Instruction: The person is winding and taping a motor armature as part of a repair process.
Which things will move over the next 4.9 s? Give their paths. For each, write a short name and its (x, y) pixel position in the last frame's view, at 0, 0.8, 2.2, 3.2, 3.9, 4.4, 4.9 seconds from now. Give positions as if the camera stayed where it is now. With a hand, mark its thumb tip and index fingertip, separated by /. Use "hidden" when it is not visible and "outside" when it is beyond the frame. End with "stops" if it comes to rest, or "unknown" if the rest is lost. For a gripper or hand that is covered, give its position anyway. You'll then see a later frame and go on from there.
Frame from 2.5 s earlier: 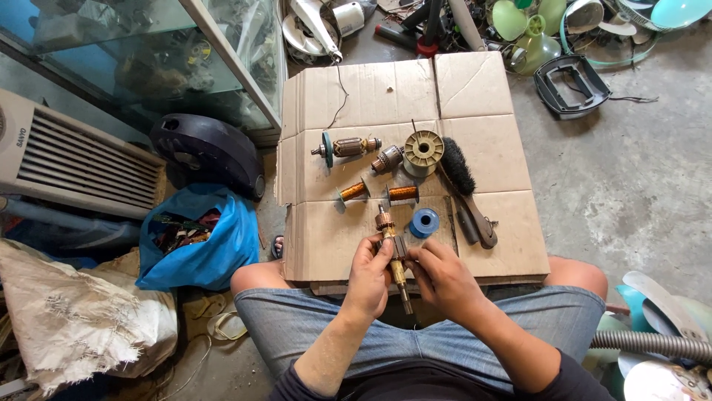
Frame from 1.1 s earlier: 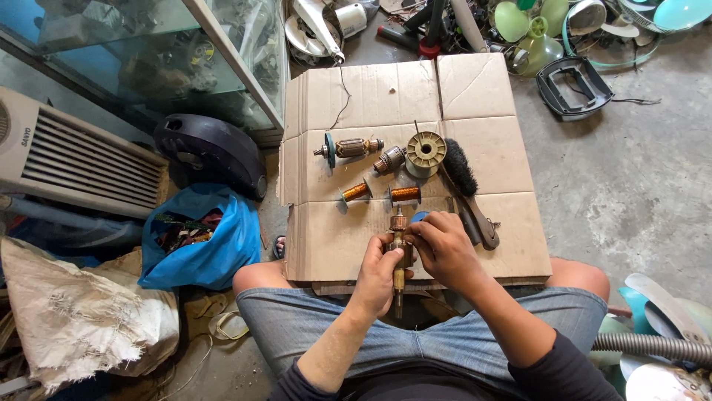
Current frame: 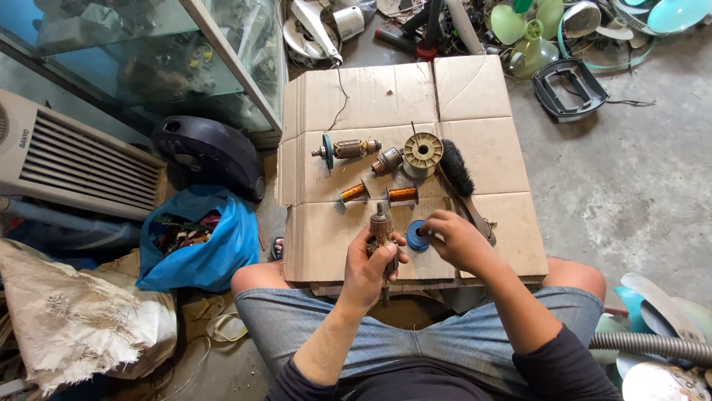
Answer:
motor armature with copper commutator and long shaft: (384, 247) (379, 250) (381, 258) (374, 255) (366, 252) (374, 257) (369, 254)
left hand: (393, 244)/(394, 238) (388, 246)/(391, 237) (389, 254)/(390, 240) (383, 252)/(383, 244) (375, 250)/(374, 238) stops
right hand: (428, 241)/(425, 235) (418, 226)/(414, 223) (436, 236)/(434, 233) (438, 224)/(441, 219) (437, 237)/(435, 233) (424, 194)/(421, 191) (424, 223)/(426, 195)

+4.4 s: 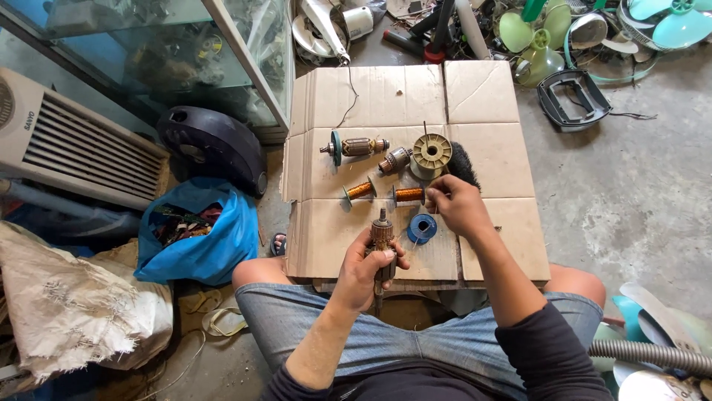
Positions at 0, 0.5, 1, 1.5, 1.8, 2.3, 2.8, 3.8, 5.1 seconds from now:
motor armature with copper commutator and long shaft: (382, 254) (377, 250) (378, 250) (383, 254) (378, 251) (373, 249) (372, 249) (378, 251) (379, 236)
small blue spool: (422, 228) (424, 226) (430, 225) (423, 230) (422, 232) (424, 232) (423, 223) (420, 225) (407, 239)
left hand: (390, 251)/(389, 240) (386, 247)/(385, 238) (386, 249)/(386, 238) (391, 252)/(391, 241) (386, 247)/(385, 238) (378, 243)/(378, 231) (378, 244)/(378, 232) (386, 247)/(385, 235) (386, 225)/(383, 219)
right hand: (431, 193)/(428, 191) (430, 223)/(432, 194) (446, 215)/(438, 212) (429, 217)/(418, 209) (427, 230)/(422, 228) (442, 256)/(441, 258) (445, 224)/(453, 205) (432, 219)/(433, 219) (415, 257)/(402, 235)

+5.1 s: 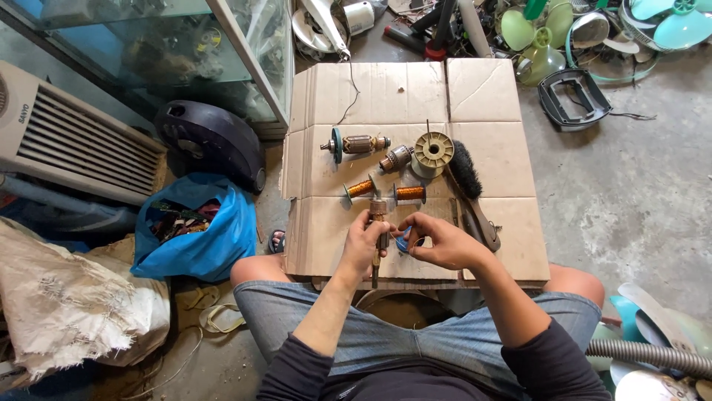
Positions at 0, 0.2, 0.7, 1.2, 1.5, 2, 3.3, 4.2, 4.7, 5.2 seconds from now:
left hand: (386, 222)/(383, 216) (394, 230)/(393, 224) (402, 234)/(398, 227) (390, 226)/(389, 221) (391, 229)/(389, 223) (391, 230)/(389, 224) (376, 237)/(378, 226) (392, 233)/(390, 225) (394, 233)/(393, 225) (389, 230)/(388, 219)
right hand: (415, 254)/(402, 233) (426, 257)/(412, 239) (445, 200)/(443, 187) (423, 248)/(418, 241) (435, 220)/(434, 211) (437, 205)/(436, 198) (411, 220)/(412, 218) (439, 218)/(436, 220) (422, 208)/(418, 206) (409, 219)/(414, 205)

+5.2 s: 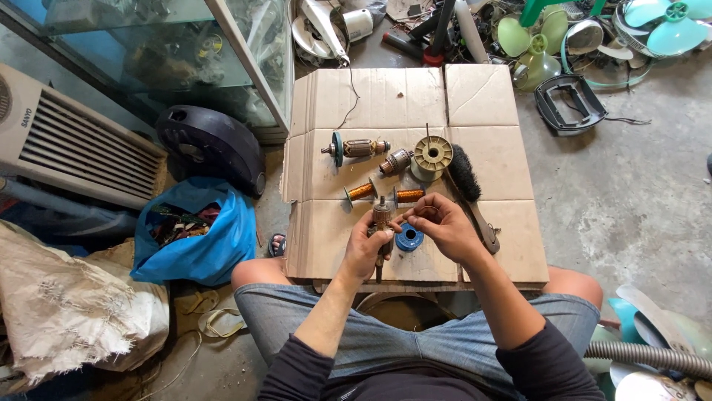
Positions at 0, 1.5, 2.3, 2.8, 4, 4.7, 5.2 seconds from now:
motor armature with copper commutator and long shaft: (380, 236) (387, 246) (382, 245) (389, 244) (383, 259) (402, 270) (410, 276)
small blue spool: (409, 236) (420, 245) (414, 246) (430, 242) stops
left hand: (389, 233)/(389, 221) (401, 246)/(400, 232) (392, 246)/(392, 233) (401, 240)/(401, 232) (390, 254)/(390, 244) (415, 265)/(415, 249) (428, 277)/(425, 264)
right hand: (409, 221)/(414, 208) (426, 245)/(421, 236) (410, 230)/(408, 228) (415, 256)/(415, 252) (487, 229)/(477, 223) (423, 263)/(420, 247) (440, 253)/(432, 239)

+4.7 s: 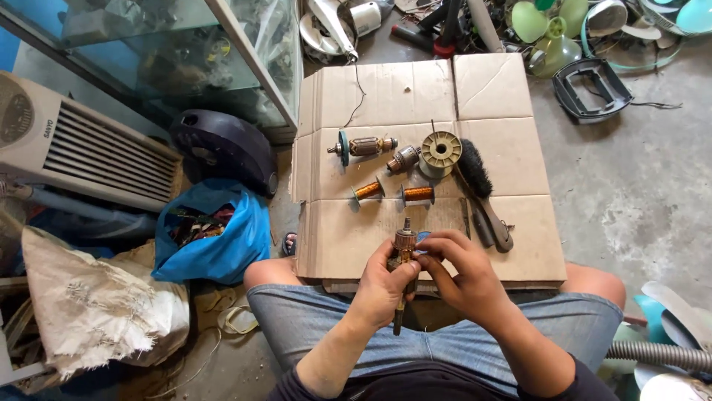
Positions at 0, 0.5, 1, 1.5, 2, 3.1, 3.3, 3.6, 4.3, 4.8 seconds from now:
motor armature with copper commutator and long shaft: (403, 270) (411, 275) (409, 277) (409, 279) (400, 275) (395, 258) (395, 256) (401, 256) (409, 257) (406, 260)
left hand: (415, 265)/(416, 248) (429, 277)/(427, 263) (406, 291)/(419, 256) (410, 296)/(417, 259) (402, 268)/(411, 256) (384, 243)/(396, 239) (384, 241)/(397, 238) (398, 251)/(403, 240) (411, 250)/(411, 240) (416, 265)/(409, 244)
right hand: (422, 263)/(419, 247) (441, 252)/(432, 238) (429, 263)/(434, 255) (414, 266)/(423, 261) (414, 263)/(420, 263) (417, 283)/(413, 270) (418, 282)/(412, 269) (419, 278)/(411, 267) (424, 257)/(418, 257) (419, 246)/(415, 248)

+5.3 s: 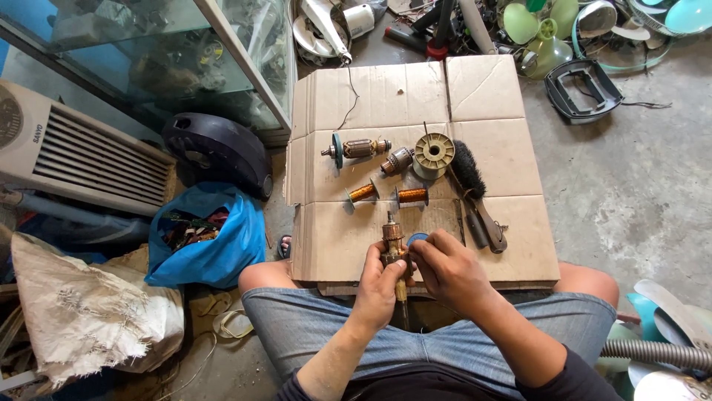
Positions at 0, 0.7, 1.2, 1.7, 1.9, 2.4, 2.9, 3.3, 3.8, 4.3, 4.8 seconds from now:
motor armature with copper commutator and long shaft: (396, 261) (389, 248) (397, 252) (401, 259) (399, 259) (394, 254) (395, 248) (405, 255) (404, 262) (398, 256) (394, 248)
left hand: (401, 260)/(399, 244) (383, 242)/(384, 232) (399, 254)/(398, 236) (402, 264)/(402, 247) (401, 261)/(399, 242) (391, 254)/(391, 238) (394, 248)/(390, 233) (403, 257)/(405, 243) (405, 265)/(406, 248) (397, 256)/(397, 239) (388, 247)/(390, 233)
right hand: (415, 249)/(411, 250) (411, 268)/(404, 266) (414, 256)/(408, 257) (412, 240)/(407, 241) (413, 244)/(409, 242) (412, 254)/(410, 253) (412, 267)/(412, 268) (420, 258)/(416, 261) (414, 245)/(412, 245) (415, 250)/(413, 250) (412, 267)/(412, 266)

